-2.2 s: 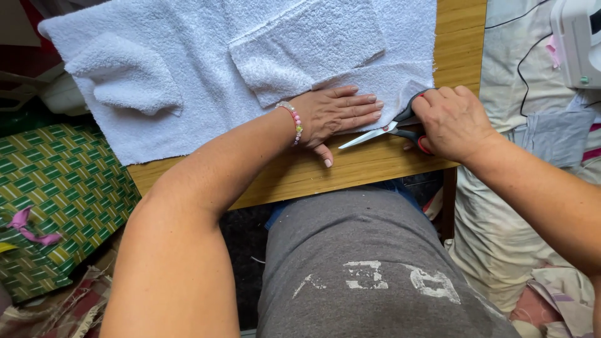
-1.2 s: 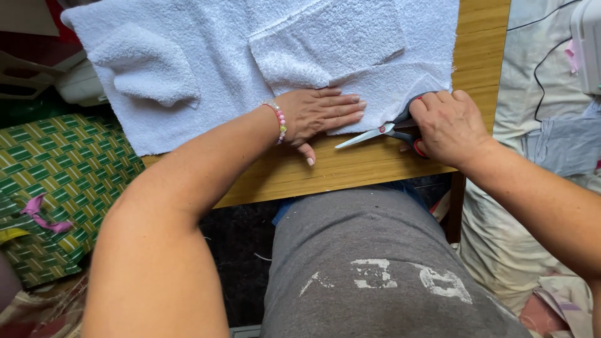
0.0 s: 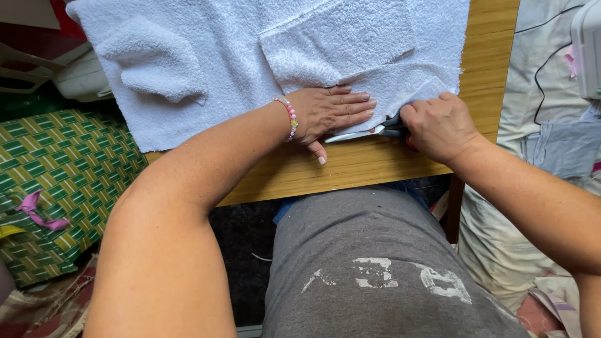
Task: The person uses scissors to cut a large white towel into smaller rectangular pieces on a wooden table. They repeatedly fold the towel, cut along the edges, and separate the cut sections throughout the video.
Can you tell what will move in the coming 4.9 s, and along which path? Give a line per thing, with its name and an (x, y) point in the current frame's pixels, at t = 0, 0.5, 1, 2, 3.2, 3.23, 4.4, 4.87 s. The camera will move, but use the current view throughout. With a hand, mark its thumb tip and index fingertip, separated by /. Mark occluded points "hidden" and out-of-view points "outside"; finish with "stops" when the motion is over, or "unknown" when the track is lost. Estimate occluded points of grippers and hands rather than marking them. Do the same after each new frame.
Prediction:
scissors with red and black handles: (377, 131) (373, 152) (476, 112) (453, 141) stops
stack of white towel rectangles: (337, 39) (337, 39) (337, 39) (337, 39) (335, 43) (335, 43) (368, 109) (371, 119)
white towel rectangle: (396, 92) (397, 93) (399, 92) (393, 130) (337, 38) (338, 38) (372, 104) (373, 115)
left hand: (319, 170)/(371, 115) (323, 168)/(372, 113) (364, 87)/(377, 69) (387, 150)/(408, 124) (282, 56)/(268, 45) (284, 58)/(263, 45) (303, 123)/(279, 72) (309, 120)/(296, 73)
right hand: (417, 126)/(414, 120) (411, 150)/(408, 141) (467, 146)/(484, 152) (406, 132)/(407, 109) (384, 15)/outside (382, 16)/outside (385, 97)/(403, 58) (411, 95)/(422, 85)

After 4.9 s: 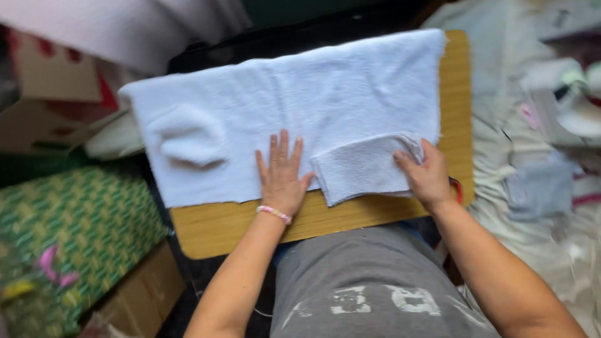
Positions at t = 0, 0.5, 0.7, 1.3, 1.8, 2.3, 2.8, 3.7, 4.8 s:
scissors with red and black handles: (454, 186) (454, 186) (454, 186) (454, 186) (442, 174) (432, 159) (454, 185) (416, 164) (392, 171)
large white towel: (296, 122) (296, 122) (296, 122) (296, 122) (296, 122) (298, 121) (329, 132) stops
white towel template piece: (190, 135) (190, 135) (190, 135) (190, 135) (190, 135) (190, 135) (190, 135) (261, 178) (339, 194)
stack of white towel rectangles: (366, 170) (571, 184) (565, 192) (534, 174) stops
white towel rectangle: (367, 166) (570, 181) (565, 190) (534, 172) stops
left hand: (314, 174)/(303, 138) (352, 177)/(342, 136) (352, 176)/(339, 135) (351, 177)/(340, 135) (355, 179)/(348, 138) (298, 196)/(286, 158) (348, 231)/(333, 188) (238, 180)/(224, 185) (291, 220)/(289, 204)
right hand: (397, 151)/(405, 143) outside outside (565, 189)/(582, 185) (439, 182)/(452, 166) (428, 161)/(425, 143) (450, 189)/(446, 165) (412, 167)/(409, 154) (365, 191)/(369, 176)

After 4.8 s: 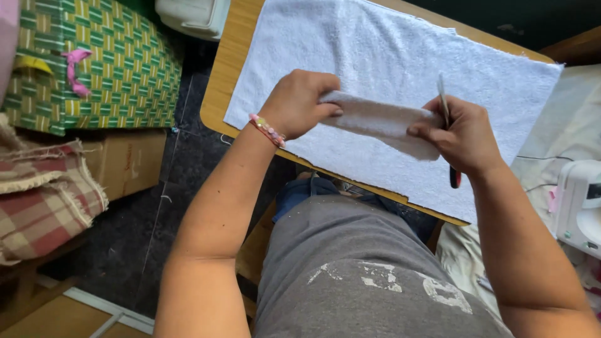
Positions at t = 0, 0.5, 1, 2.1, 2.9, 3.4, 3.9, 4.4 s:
scissors with red and black handles: (447, 122) (384, 138) (354, 134) (348, 143) (349, 144) (346, 144) (341, 139) (328, 170)
white towel template piece: (383, 122) (316, 131) (290, 117) (279, 117) (281, 115) (279, 115) (272, 110) (272, 110)
left hand: (334, 110)/(342, 94) (271, 93)/(264, 89) (249, 103)/(247, 94) (241, 104)/(232, 95) (236, 104)/(233, 92) (236, 106)/(232, 92) (242, 107)/(243, 79) (246, 149)/(261, 100)
right hand: (410, 130)/(422, 119) (361, 131)/(368, 131) (329, 137)/(348, 138) (321, 142)/(339, 147) (322, 146)/(340, 147) (317, 148)/(337, 150) (323, 144)/(336, 122) (316, 175)/(302, 136)

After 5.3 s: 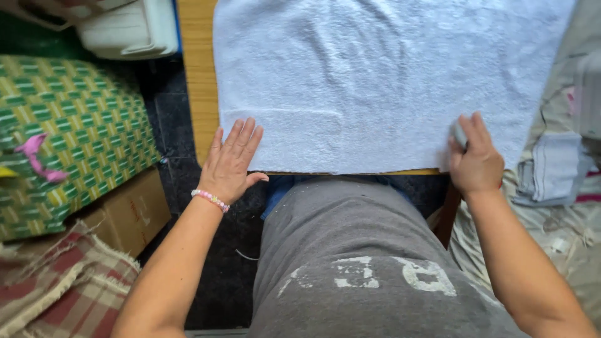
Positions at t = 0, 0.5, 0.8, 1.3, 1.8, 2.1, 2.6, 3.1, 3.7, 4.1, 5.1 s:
scissors with red and black handles: (460, 138) (522, 143) (532, 143) (526, 158) (552, 146) (444, 176) (453, 178) (385, 171) (342, 212) (331, 216) (327, 186)
large white towel: (376, 75) (366, 77) (364, 77) (367, 76) (389, 76) (377, 89) stops
left hand: (266, 179)/(260, 130) (269, 165)/(267, 116) (268, 170)/(260, 117) (262, 164)/(255, 118) (264, 162)/(248, 113) (294, 158)/(289, 107) (302, 153)/(301, 106) (314, 165)/(325, 125) (304, 183)/(329, 152) (300, 191)/(327, 152) (298, 195)/(324, 149)
right hand: (454, 141)/(462, 117) (503, 140)/(526, 121) (506, 141)/(532, 125) (511, 140)/(517, 142) (544, 134)/(544, 132) (444, 156)/(429, 160) (420, 197)/(401, 184) (383, 208)/(380, 176) (330, 245)/(339, 236) (323, 248)/(329, 242) (310, 209)/(316, 208)

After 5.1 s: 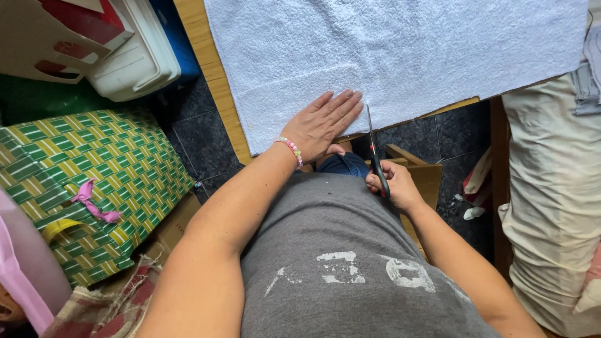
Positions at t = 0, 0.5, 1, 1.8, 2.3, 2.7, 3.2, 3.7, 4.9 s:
scissors with red and black handles: (373, 149) (373, 143) (373, 138) (373, 122) (372, 113) (371, 112) (370, 104) (370, 99) (433, 39)
left hand: (348, 162)/(362, 106) (348, 162)/(362, 105) (348, 161)/(362, 106) (347, 161)/(362, 106) (346, 161)/(363, 106) (346, 161)/(363, 107) (346, 160)/(363, 106) (346, 160)/(363, 106) (267, 97)/(269, 99)
right hand: (362, 177)/(367, 175) (360, 169)/(365, 170) (362, 166)/(369, 171) (361, 150)/(371, 157) (357, 142)/(369, 154) (357, 141)/(373, 156) (356, 134)/(372, 148) (357, 130)/(375, 143) (382, 73)/(376, 54)

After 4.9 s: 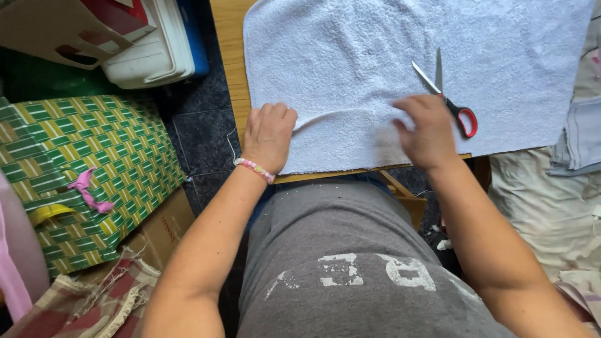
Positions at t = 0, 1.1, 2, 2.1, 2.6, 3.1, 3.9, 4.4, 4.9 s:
white towel template piece: (321, 140) (323, 128) (315, 81) (314, 82) (321, 83) (319, 84) (315, 81) stops
left hand: (286, 124)/(288, 128) (274, 129)/(270, 128) (264, 98)/(256, 95) (266, 99)/(256, 96) (270, 104)/(258, 103) (267, 105)/(256, 105) (253, 85)/(249, 91) (254, 86)/(244, 88) (309, 111)/(299, 50)
right hand: (394, 121)/(391, 105) (381, 126)/(378, 113) (374, 105)/(378, 93) (374, 106)/(376, 94) (375, 103)/(381, 91) (374, 103)/(378, 93) (368, 93)/(376, 92) (372, 97)/(377, 91) (388, 84)/(395, 88)

